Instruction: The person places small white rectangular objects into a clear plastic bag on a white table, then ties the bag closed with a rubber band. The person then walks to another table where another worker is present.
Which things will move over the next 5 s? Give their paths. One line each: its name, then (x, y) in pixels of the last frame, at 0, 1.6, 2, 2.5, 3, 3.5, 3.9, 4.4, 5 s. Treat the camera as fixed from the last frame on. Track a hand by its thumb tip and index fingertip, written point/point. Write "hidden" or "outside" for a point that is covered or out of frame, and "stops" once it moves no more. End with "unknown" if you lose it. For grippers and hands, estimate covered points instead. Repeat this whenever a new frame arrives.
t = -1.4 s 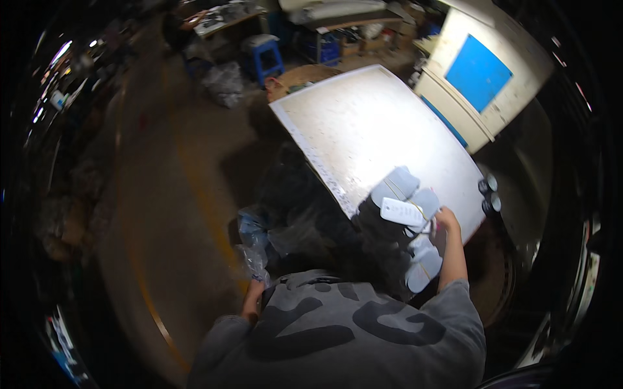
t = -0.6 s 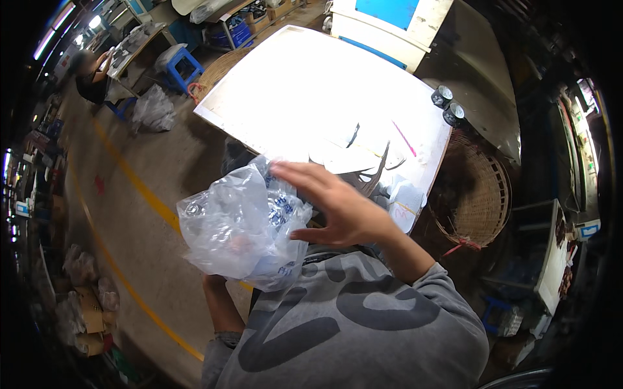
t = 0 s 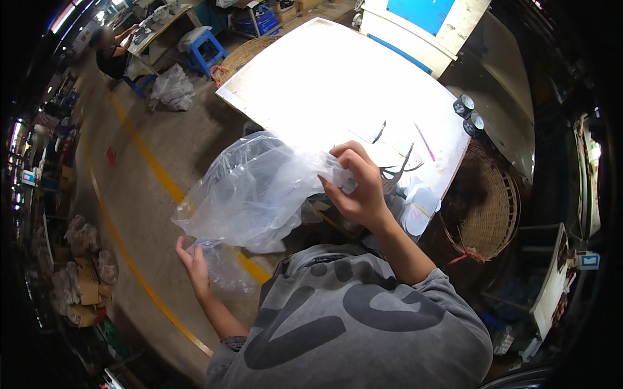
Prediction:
clear plastic bag: (251, 194) (303, 215) (303, 213) (306, 219) (306, 224) (302, 218) (308, 219) (341, 209) (358, 214)
white paper tag: hidden hidden (435, 208) (409, 226) (410, 223) (409, 219) (442, 219) (416, 225) (414, 213)
left hand: (190, 242)/(185, 232) (279, 239)/(299, 228) (281, 240)/(300, 228) (298, 240)/(316, 231) (316, 247)/(328, 242) (302, 243)/(318, 237) (308, 226)/(301, 232) (376, 239)/(395, 215) (384, 239)/(399, 225)
right hand: (321, 185)/(331, 174) (353, 170)/(353, 159) (429, 199)/(431, 190) (422, 246)/(420, 237) (414, 244)/(424, 222) (402, 240)/(407, 220) (440, 240)/(445, 223) (425, 243)/(420, 225) (417, 227)/(421, 222)

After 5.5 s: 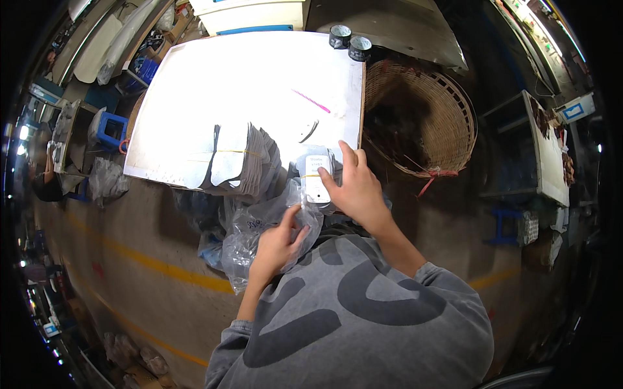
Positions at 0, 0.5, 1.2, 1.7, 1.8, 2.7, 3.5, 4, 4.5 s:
clear plastic bag: (265, 229) (246, 237) (223, 244) (218, 242) (218, 244) (196, 249) (184, 213) (170, 200) (175, 195)
white paper tag: (317, 179) (341, 134) hidden hidden hidden hidden (324, 120) stops
small banded stack of oval pieces: (316, 173) (340, 150) (326, 137) hidden hidden hidden (318, 126) stops
bundle of pale gray fabric pieces: hidden (311, 191) (311, 191) (319, 143) (311, 157) (213, 234) (199, 175) (193, 164) (193, 150)
left hand: (307, 230)/(298, 207) (234, 259)/(238, 244) (216, 272)/(208, 254) (214, 275)/(208, 254) (218, 273)/(213, 252) (228, 277)/(219, 262) (162, 233)/(163, 220) (128, 205)/(127, 189) (132, 195)/(126, 176)
right hand: (319, 176)/(340, 144) (340, 146)/(359, 116) (314, 151)/(319, 117) (316, 151)/(318, 114) (312, 175)/(308, 126) (212, 238)/(202, 235) (194, 177)/(196, 167) (189, 172)/(184, 162) (189, 156)/(188, 151)

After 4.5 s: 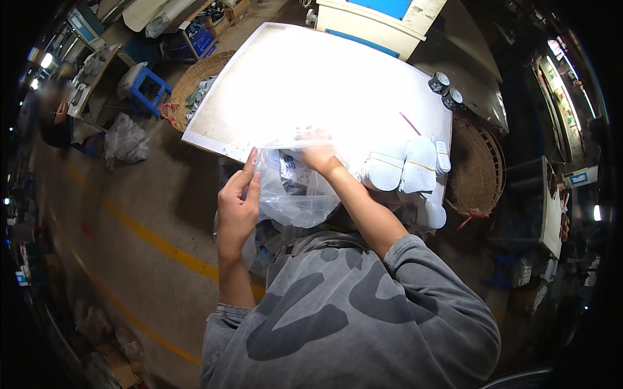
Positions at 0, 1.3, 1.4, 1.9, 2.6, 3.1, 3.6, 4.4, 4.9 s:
clear plastic bag: (292, 187) (288, 184) (286, 183) (288, 183) (284, 182) (280, 169) (277, 168) (292, 181) (284, 182)
bundle of pale gray fabric pieces: (307, 141) hidden hidden hidden hidden hidden hidden (290, 150) (290, 150)
bundle of pale gray fabric pieces: (433, 214) (433, 214) (433, 214) (433, 214) (433, 214) (433, 214) (433, 214) (426, 215) (354, 227)
left hand: (258, 173)/(252, 146) (281, 222)/(277, 215) (284, 221)/(280, 210) (293, 220)/(289, 206) (288, 217)/(287, 209) (296, 204)/(296, 173) (295, 206)/(296, 176) (268, 175)/(251, 159) (264, 177)/(249, 165)
right hand: (297, 146)/(294, 140) (284, 148)/(285, 143) (286, 144)/(288, 139) (292, 141)/(293, 133) (294, 170)/(297, 160) (286, 136)/(293, 130) (284, 150)/(286, 127) (417, 235)/(424, 200) (360, 261)/(356, 212)

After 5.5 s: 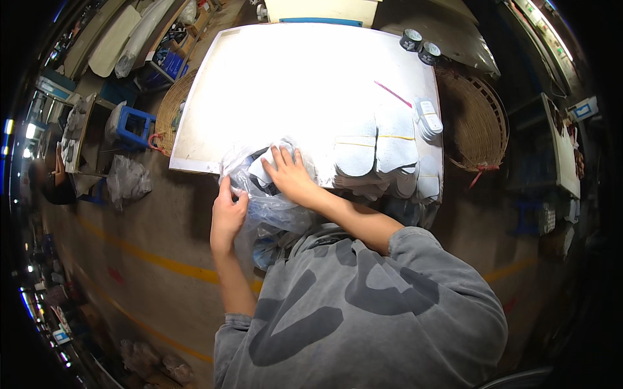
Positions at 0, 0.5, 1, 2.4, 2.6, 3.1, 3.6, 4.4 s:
clear plastic bag: (263, 192) (265, 175) (274, 170) (280, 172) (285, 173) (269, 177) (274, 178) (273, 173)
bundle of pale gray fabric pieces: (270, 165) (266, 158) (273, 150) (280, 147) (280, 147) hidden hidden hidden
bundle of pale gray fabric pieces: (427, 178) (427, 178) (427, 178) (426, 208) (427, 224) (291, 185) (281, 169) (284, 162)
left hand: (243, 194)/(235, 177) (270, 196)/(258, 182) (266, 183)/(257, 167) (300, 209)/(289, 194) (303, 211)/(295, 194) (301, 218)/(294, 200) (301, 218)/(290, 200) (281, 194)/(279, 185)
right hand: (280, 176)/(266, 159) (273, 189)/(270, 175) (285, 193)/(281, 180) (438, 189)/(431, 190) (434, 198)/(423, 192) (288, 199)/(285, 163) (278, 198)/(273, 167) (291, 179)/(282, 155)

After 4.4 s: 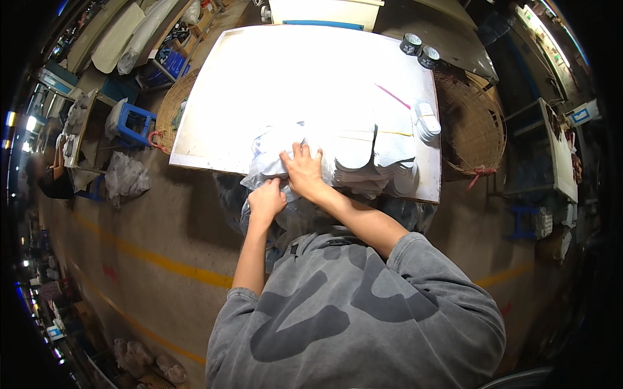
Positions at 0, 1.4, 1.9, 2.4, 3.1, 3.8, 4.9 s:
clear plastic bag: (273, 170) (254, 177) (256, 176) (258, 176) (251, 173) (250, 155) (263, 154)
large banded stack of fabric pieces: (394, 138) (394, 138) (394, 138) (394, 138) (399, 87) (281, 113) (286, 110)
large banded stack of rounded pieces: (354, 142) (354, 142) (354, 142) (354, 142) (354, 142) hidden (306, 117)
left hand: (280, 191)/(278, 183) (227, 155)/(234, 146) (216, 181)/(229, 173) (219, 129)/(224, 129) (223, 136)/(229, 119) (226, 117)/(235, 88) (235, 154)/(235, 118)
right hand: (291, 177)/(282, 152) (289, 149)/(282, 142) (420, 135)/(426, 122) (417, 144)/(426, 131) (421, 84)/(395, 69) (274, 121)/(271, 104) (327, 139)/(301, 99)

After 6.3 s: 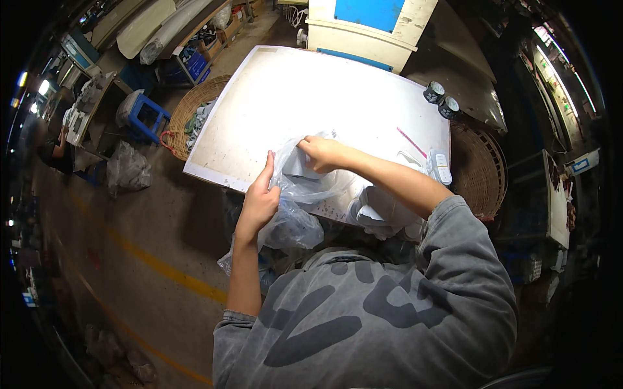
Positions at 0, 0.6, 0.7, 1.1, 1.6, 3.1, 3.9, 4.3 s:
clear plastic bag: (292, 199) (296, 198) (298, 201) (301, 197) (301, 204) (293, 212) (292, 204) (289, 193)
thick stack of white fabric pieces: (378, 208) (378, 208) (378, 208) (380, 202) (373, 217) (299, 176) (308, 161) (308, 161)
left hand: (274, 189)/(268, 151) (270, 185)/(270, 145) (269, 187)/(277, 154) (276, 194)/(276, 185) (279, 203)/(272, 176) (265, 199)/(276, 177) (255, 182)/(262, 158) (253, 145)/(264, 116)
right hand: (307, 170)/(297, 144) (310, 167)/(299, 144) (313, 172)/(302, 151) (391, 221)/(376, 177) (386, 231)/(364, 191) (279, 187)/(281, 158) (298, 207)/(292, 192) (343, 171)/(340, 170)

